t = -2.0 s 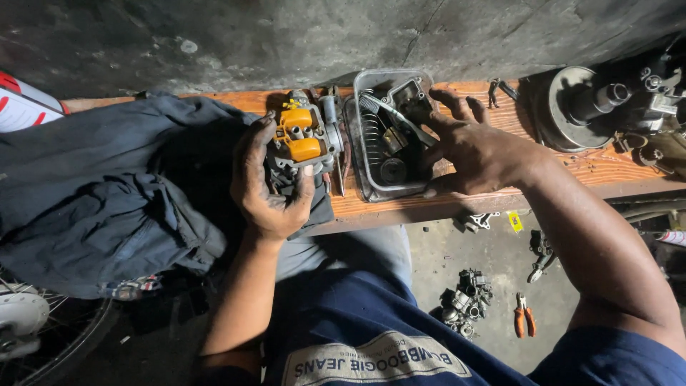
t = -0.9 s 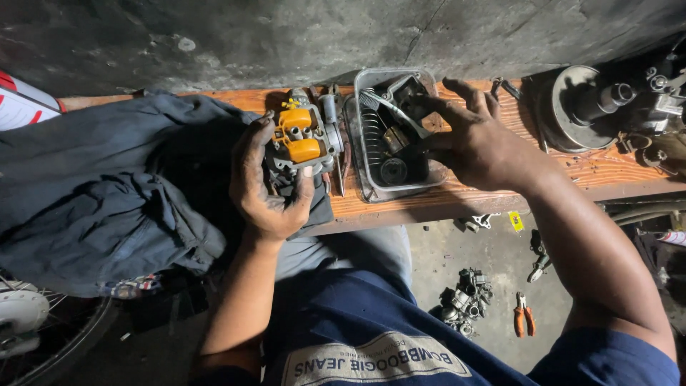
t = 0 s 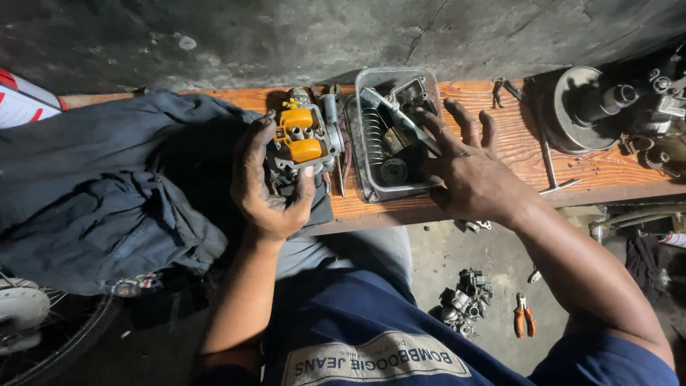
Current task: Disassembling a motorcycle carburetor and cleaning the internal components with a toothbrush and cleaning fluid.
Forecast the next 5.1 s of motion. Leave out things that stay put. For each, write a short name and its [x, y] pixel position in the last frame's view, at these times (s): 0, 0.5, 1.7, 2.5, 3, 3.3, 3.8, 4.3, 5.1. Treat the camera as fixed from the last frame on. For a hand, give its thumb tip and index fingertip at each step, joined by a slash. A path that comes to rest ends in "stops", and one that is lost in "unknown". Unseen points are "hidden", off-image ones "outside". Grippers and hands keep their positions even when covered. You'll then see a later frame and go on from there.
carburetor body with orange floats: [303, 137] [305, 136] [300, 143] [303, 140] [304, 141] [305, 144] [277, 166] [217, 181] [214, 178]
green and white toothbrush: [407, 122] [406, 123] [399, 120] [400, 121] [402, 124] [401, 124] [402, 131] [410, 140] [410, 140]
left hand: [306, 170]/[269, 129] [307, 170]/[269, 129] [304, 170]/[270, 132] [305, 167]/[273, 128] [305, 168]/[272, 129] [306, 170]/[273, 135] [307, 186]/[252, 170] [260, 191]/[189, 183] [251, 185]/[180, 175]
right hand: [435, 192]/[415, 177] [430, 186]/[404, 173] [433, 180]/[430, 176] [419, 197]/[419, 187] [419, 196]/[423, 189] [429, 161]/[430, 155] [403, 152]/[401, 147] [287, 198]/[288, 189] [286, 208]/[289, 204]

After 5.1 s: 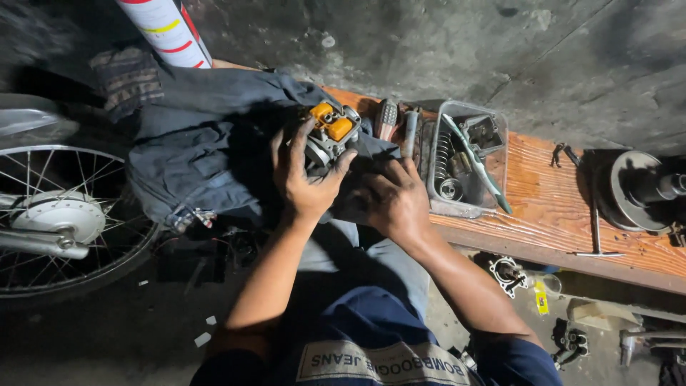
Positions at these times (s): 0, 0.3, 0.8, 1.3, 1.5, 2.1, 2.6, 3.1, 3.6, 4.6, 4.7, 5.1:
left hand: [353, 148]/[310, 120] [352, 150]/[310, 120] [350, 151]/[308, 122] [348, 147]/[300, 120] [348, 148]/[298, 119] [351, 147]/[304, 118] [350, 153]/[305, 126] [353, 157]/[312, 128] [351, 160]/[318, 134] [348, 160]/[335, 142] stops
right hand: [359, 185]/[364, 182] [362, 194]/[373, 177] [355, 184]/[360, 169] [362, 188]/[360, 178] [365, 209]/[355, 195] [367, 201]/[370, 183] [357, 202]/[361, 172] [388, 203]/[385, 198] [356, 207]/[359, 182] [371, 143]/[375, 139] [367, 143]/[373, 139] [360, 142]/[366, 137]

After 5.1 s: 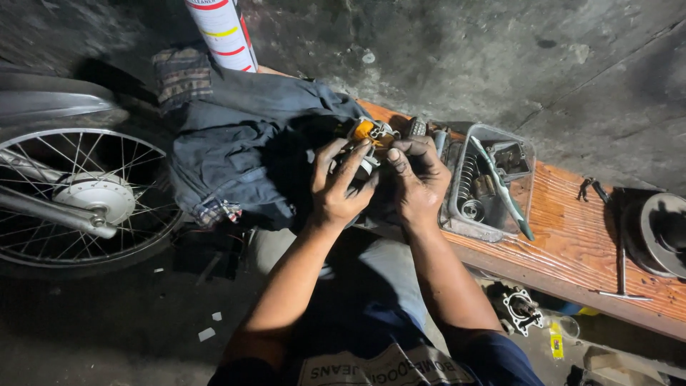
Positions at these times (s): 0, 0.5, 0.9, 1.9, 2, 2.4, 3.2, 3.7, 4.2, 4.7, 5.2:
left hand: [374, 162]/[368, 144] [371, 160]/[367, 141] [370, 160]/[365, 140] [369, 159]/[374, 145] [369, 159]/[374, 144] [365, 160]/[360, 138] [358, 161]/[365, 142] [358, 162]/[366, 143] [352, 167]/[366, 140] [354, 162]/[364, 141] [376, 169]/[348, 139]
right hand: [390, 151]/[396, 147] [386, 153]/[392, 149] [384, 154]/[391, 153] [386, 154]/[395, 156] [386, 155]/[395, 157] [381, 152]/[392, 157] [387, 161]/[388, 160] [382, 162]/[383, 159] [383, 165]/[384, 159] [383, 166]/[383, 159] [372, 211]/[377, 195]

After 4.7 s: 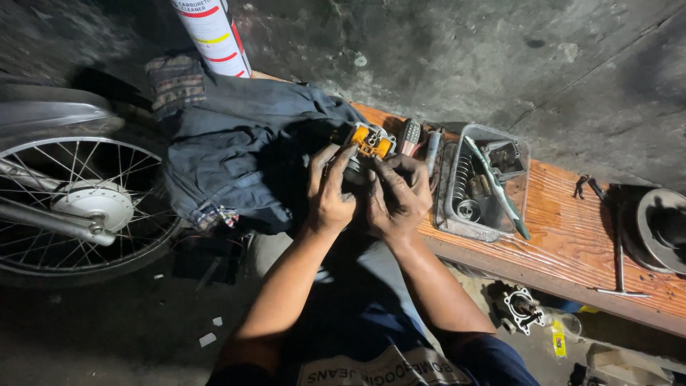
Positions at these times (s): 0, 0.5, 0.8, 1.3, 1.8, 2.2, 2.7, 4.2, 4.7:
carburetor body with orange floats: [368, 148] [360, 155] [358, 152] [354, 145] [322, 119] [337, 130] [339, 133] [336, 128] [336, 128]
green and white toothbrush: [496, 187] hidden hidden hidden hidden hidden hidden [510, 182] [511, 179]
left hand: [348, 165]/[356, 144] [369, 172]/[340, 143] [368, 172]/[340, 141] [366, 165]/[340, 131] [328, 137]/[330, 97] [345, 146]/[355, 104] [359, 148]/[366, 103] [466, 194]/[465, 190] [491, 188]/[486, 190]
right hand: [376, 169]/[376, 162] [367, 214]/[371, 198] [369, 202]/[369, 204] [372, 211]/[380, 199] [373, 214]/[380, 199] [373, 213]/[378, 199] [376, 213]/[380, 200] [520, 209]/[530, 194] [524, 201]/[535, 192]

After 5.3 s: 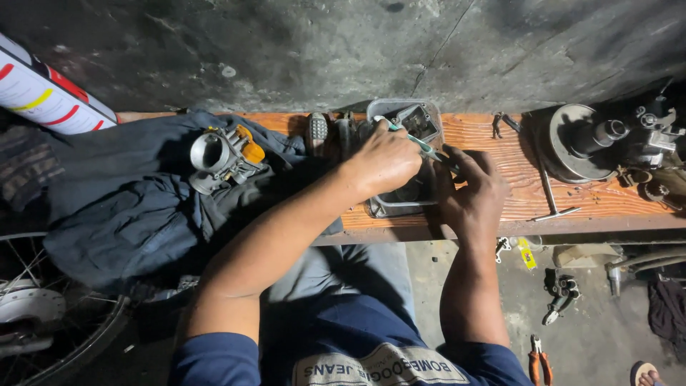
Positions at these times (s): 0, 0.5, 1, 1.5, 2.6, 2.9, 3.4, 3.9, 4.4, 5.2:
green and white toothbrush: [424, 148] [436, 156] [436, 167] [438, 164] [450, 157] [471, 143] [475, 127] [444, 147] [454, 151] [439, 165]
small brass jet tube: hidden [408, 169] [411, 156] [411, 154] [407, 116] [406, 105] [411, 114] [409, 125] [412, 124] [401, 111]
left hand: [413, 173]/[404, 172] [393, 176]/[400, 164] [395, 158]/[400, 146] [404, 139]/[416, 128] [402, 110]/[415, 109] [404, 108]/[424, 99] [407, 111]/[413, 100] [410, 113]/[410, 106] [408, 118]/[411, 110] [403, 107]/[403, 102]
right hand: [438, 165]/[445, 147] [452, 177]/[456, 161] [446, 178]/[454, 168] [450, 174]/[460, 164] [466, 174]/[474, 166] [490, 175]/[487, 161] [489, 170]/[484, 152] [457, 184]/[460, 166] [469, 186]/[470, 164] [464, 200]/[460, 183]

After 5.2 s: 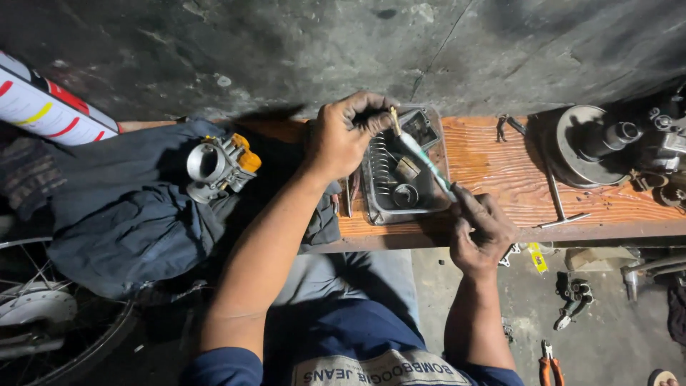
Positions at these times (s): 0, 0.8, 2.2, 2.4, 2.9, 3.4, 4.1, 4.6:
green and white toothbrush: [436, 174] [444, 168] [446, 170] [449, 165] [442, 165] [445, 165] [464, 169] [429, 172]
small brass jet tube: [394, 120] [399, 125] [395, 112] [397, 113] [401, 118] [401, 121] [401, 122] [385, 102]
left hand: [396, 116]/[396, 110] [403, 122]/[399, 114] [393, 110]/[397, 97] [397, 111]/[398, 98] [389, 112]/[398, 105] [403, 125]/[402, 112] [400, 125]/[403, 111] [380, 105]/[391, 96]
right hand: [462, 210]/[458, 192] [462, 210]/[466, 190] [466, 214]/[469, 189] [467, 208]/[472, 185] [459, 206]/[464, 185] [461, 201]/[462, 186] [480, 200]/[482, 185] [452, 188]/[442, 184]

